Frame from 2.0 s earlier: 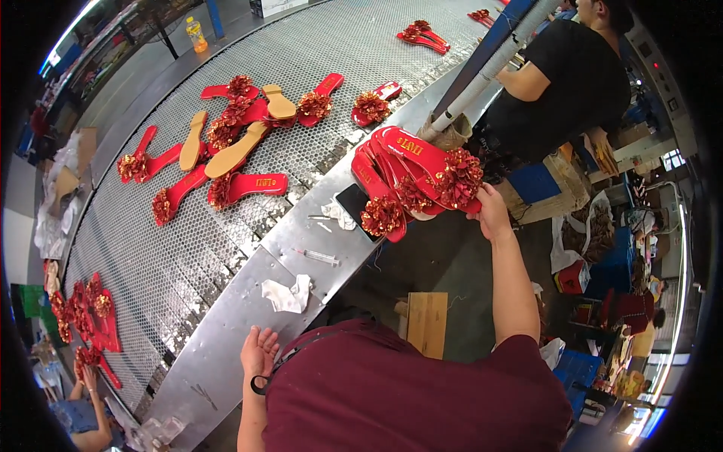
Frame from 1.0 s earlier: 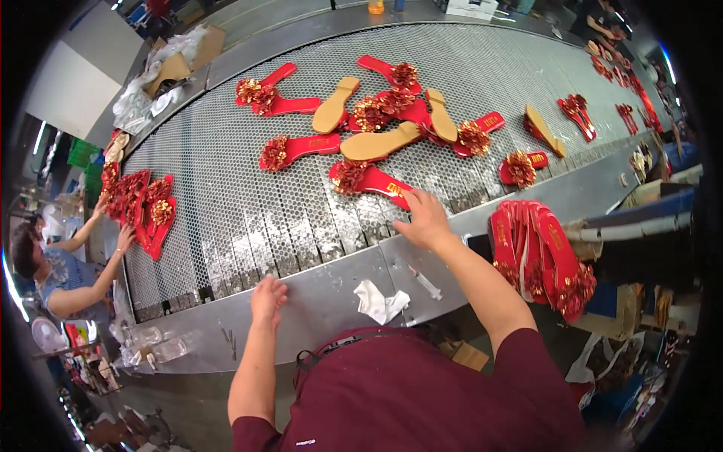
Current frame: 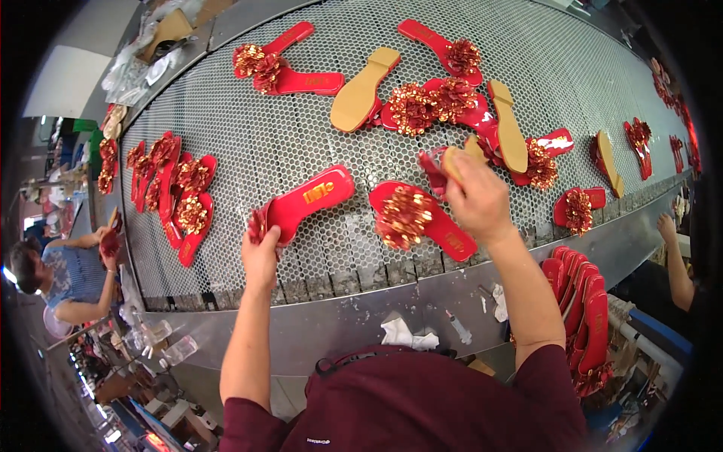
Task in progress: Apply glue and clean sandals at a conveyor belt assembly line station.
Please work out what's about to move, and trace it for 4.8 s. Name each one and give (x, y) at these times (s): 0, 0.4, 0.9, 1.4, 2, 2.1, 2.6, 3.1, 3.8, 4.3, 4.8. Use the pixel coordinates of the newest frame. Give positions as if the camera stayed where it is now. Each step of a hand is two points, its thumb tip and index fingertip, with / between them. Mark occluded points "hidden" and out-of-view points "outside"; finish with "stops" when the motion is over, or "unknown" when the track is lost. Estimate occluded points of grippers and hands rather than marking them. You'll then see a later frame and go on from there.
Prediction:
red sandal with red-gold flower: (299, 206) (291, 276) (297, 299) (222, 263) (211, 212) stops
red sandal with red-gold flower: (454, 164) (472, 220) (435, 277) (356, 247) (264, 204) stops
red sandal with red-gold flower: (424, 220) (424, 220) (424, 220) (424, 220) (424, 220) (424, 220) (424, 220) (424, 220) (424, 220) (417, 204) (327, 188)
red sandal with red-gold flower: (298, 81) (298, 81) (298, 81) (298, 81) (298, 81) (298, 81) (289, 81) (297, 84) (256, 194) (308, 258) (321, 267)
left hand: (276, 227)/(270, 221) (273, 307)/(268, 298) (282, 325)/(278, 313) (226, 292)/(220, 275) (266, 182)/(251, 177) (271, 144)/(246, 142) (273, 88)/(254, 87) (282, 86)/(264, 89) (227, 214)/(214, 210) (272, 283)/(258, 270) (276, 295)/(267, 286)
right hand: (452, 180)/(452, 159) (565, 207)/(547, 186) (515, 256)/(498, 235) (443, 232)/(419, 214) (415, 239)/(430, 193) (419, 238)/(431, 195) (431, 222)/(449, 185) (431, 221)/(448, 186) (434, 214)/(448, 185) (416, 227)/(433, 194) (389, 234)/(376, 221)

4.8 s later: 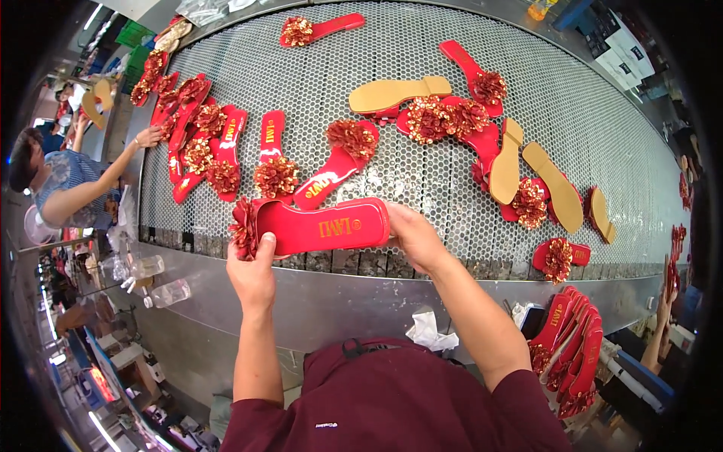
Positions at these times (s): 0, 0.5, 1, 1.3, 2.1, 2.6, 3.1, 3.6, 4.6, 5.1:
red sandal with red-gold flower: (313, 227) (327, 227) (350, 224) (368, 239) (419, 286) (438, 294) (448, 298) (457, 299) (439, 240) (398, 174)
left hand: (264, 235)/(259, 226) (285, 231)/(269, 220) (312, 235)/(291, 221) (334, 259)/(313, 241) (424, 250)/(424, 232) (437, 249)/(440, 243) (450, 255)/(452, 249) (465, 262)/(465, 244) (401, 192)/(407, 188) (309, 49)/(271, 47)
right hand: (382, 215)/(374, 204) (395, 222)/(380, 215) (417, 210)/(401, 203) (433, 215)/(417, 211) (442, 251)/(434, 234) (451, 250)/(443, 242) (458, 255)/(451, 244) (476, 256)/(464, 244) (484, 232)/(488, 203) (462, 251)/(467, 220)

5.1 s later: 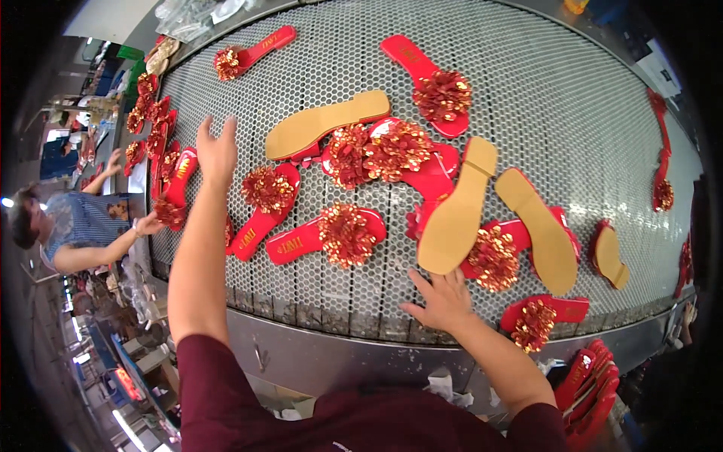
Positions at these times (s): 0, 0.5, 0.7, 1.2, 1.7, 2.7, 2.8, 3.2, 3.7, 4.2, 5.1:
red sandal with red-gold flower: (253, 53) (242, 54) (243, 59) (324, 287) (349, 437) outside outside outside outside outside outside
left hand: (232, 119)/(209, 119) (235, 53)/(226, 62) (238, 57)/(236, 63) (277, 311)/(272, 295) (321, 441)/(316, 424) outside/(387, 444) outside/(398, 445) outside outside/(425, 451) outside/(435, 445) outside/(459, 446)
right hand: (408, 306)/(414, 272) (411, 320)/(417, 286) (408, 313)/(419, 284) (407, 336)/(428, 290) (402, 431)/(413, 402) outside/(398, 451) outside outside outside outside/(431, 448) outside/(462, 444)

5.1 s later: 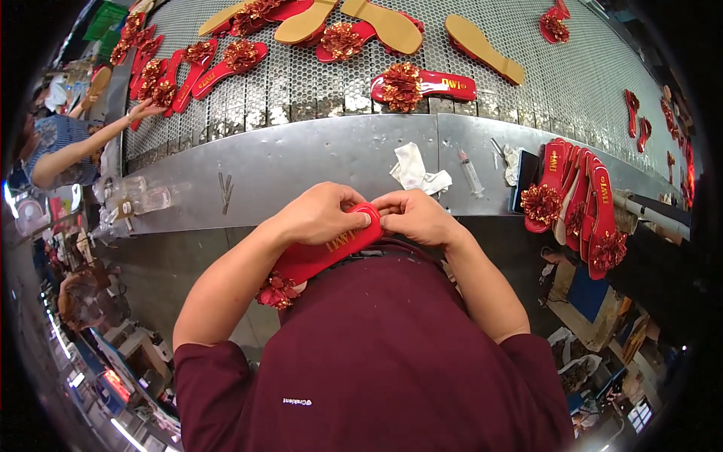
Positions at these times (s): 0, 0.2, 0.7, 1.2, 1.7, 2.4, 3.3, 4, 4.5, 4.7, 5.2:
red sandal with red-gold flower: (320, 253) (335, 250) (348, 254) (339, 250) (309, 252) (296, 254) (288, 327) (270, 341) (288, 337) (276, 339) (256, 341)
left hand: (366, 218)/(361, 212) (384, 217)/(374, 210) (410, 224)/(390, 210) (405, 243)/(384, 212) (368, 249)/(350, 220) (341, 262)/(328, 226) (274, 307)/(276, 310) (267, 331)/(271, 333) (283, 332)/(286, 335) (275, 331)/(276, 334) (255, 333)/(256, 336)
right hand: (381, 220)/(367, 212) (395, 212)/(381, 205) (412, 209)/(403, 207) (410, 222)/(399, 212) (379, 222)/(366, 213) (350, 206)/(348, 212) (228, 155)/(238, 140) (105, 177)/(109, 164) (113, 178)/(116, 167) (118, 165)/(120, 154) (100, 185)/(106, 176)

